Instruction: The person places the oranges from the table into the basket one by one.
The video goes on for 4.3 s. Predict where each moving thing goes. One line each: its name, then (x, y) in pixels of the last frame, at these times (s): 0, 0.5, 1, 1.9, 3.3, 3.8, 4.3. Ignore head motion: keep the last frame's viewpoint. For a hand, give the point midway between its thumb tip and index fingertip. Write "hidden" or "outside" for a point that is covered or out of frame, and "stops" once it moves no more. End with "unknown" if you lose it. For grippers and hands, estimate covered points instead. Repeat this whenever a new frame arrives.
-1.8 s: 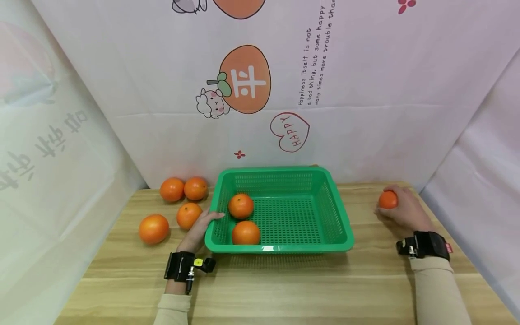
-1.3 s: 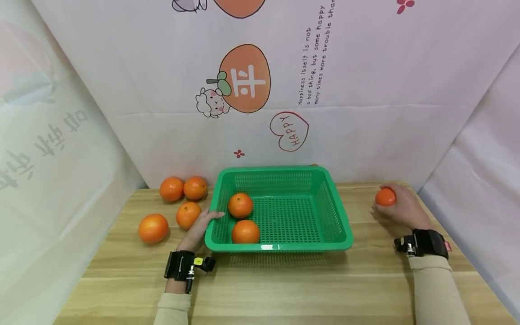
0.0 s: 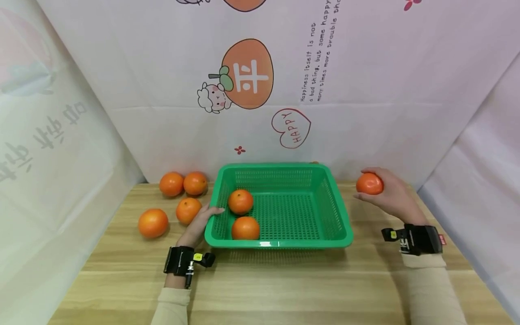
orange: (370, 185) (351, 179) (329, 170) (284, 176) (274, 194) (274, 196) (269, 197)
right hand: (364, 183) (343, 179) (321, 172) (278, 182) (270, 199) stops

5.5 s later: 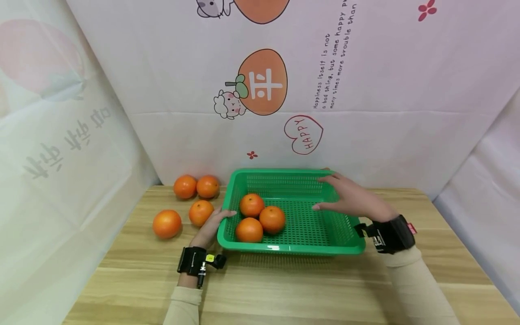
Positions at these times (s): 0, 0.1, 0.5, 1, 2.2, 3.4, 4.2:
left hand: (241, 207) (241, 206) (241, 206) (241, 205) (231, 197) (172, 195) (171, 205)
right hand: (319, 193) (326, 195) (346, 195) (349, 196) (342, 204) stops

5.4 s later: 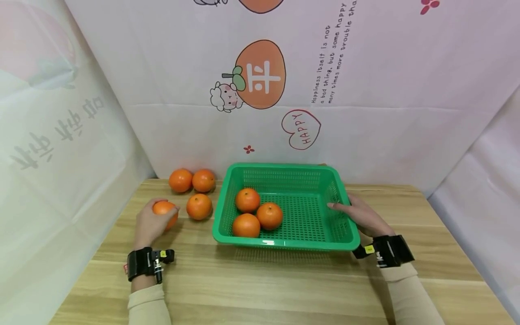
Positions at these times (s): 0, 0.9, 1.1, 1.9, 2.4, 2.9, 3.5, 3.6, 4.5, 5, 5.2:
orange: (165, 215) (174, 195) (188, 189) (247, 176) (265, 174) (275, 172) (276, 178) (275, 178) (272, 184) (273, 189) (273, 191)
left hand: (178, 203) (190, 184) (205, 180) (264, 173) (281, 173) (291, 171) (292, 177) (291, 177) (287, 181) (288, 187) (287, 189)

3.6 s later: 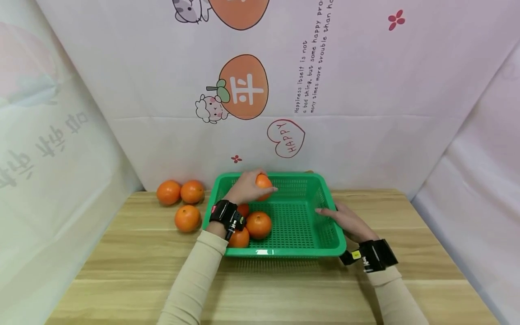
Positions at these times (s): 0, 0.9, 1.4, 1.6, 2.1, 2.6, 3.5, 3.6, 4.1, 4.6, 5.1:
orange: (262, 186) (259, 192) (261, 197) (261, 199) stops
left hand: (278, 184) (275, 188) (276, 194) (275, 196) (274, 196) (274, 194) (273, 180) (274, 179) (263, 178) (241, 175) (215, 181)

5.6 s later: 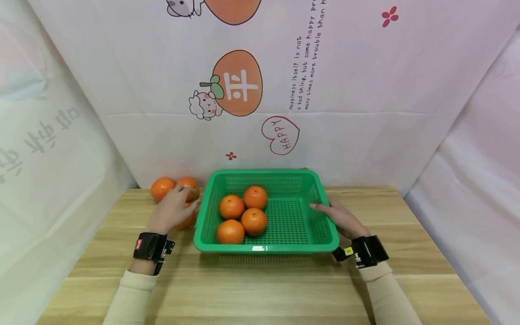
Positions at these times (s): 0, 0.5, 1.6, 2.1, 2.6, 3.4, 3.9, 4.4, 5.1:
orange: (184, 217) (186, 214) (186, 214) (187, 213) (188, 208) (196, 199) (221, 192) (246, 192) (277, 195)
left hand: (202, 196) (200, 210) (199, 212) (202, 213) (202, 206) (213, 198) (238, 192) (263, 192) (292, 200)

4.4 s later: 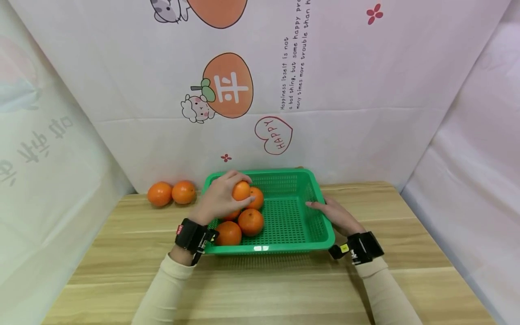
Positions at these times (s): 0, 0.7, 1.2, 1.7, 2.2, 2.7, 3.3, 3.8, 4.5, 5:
orange: (241, 192) (272, 195) (277, 190) (280, 191) (285, 195) (283, 196) (281, 198) (281, 199) (280, 200) (277, 202)
left hand: (258, 192) (288, 199) (292, 196) (295, 194) (301, 199) (297, 196) (295, 200) (295, 204) (296, 199) (297, 186)

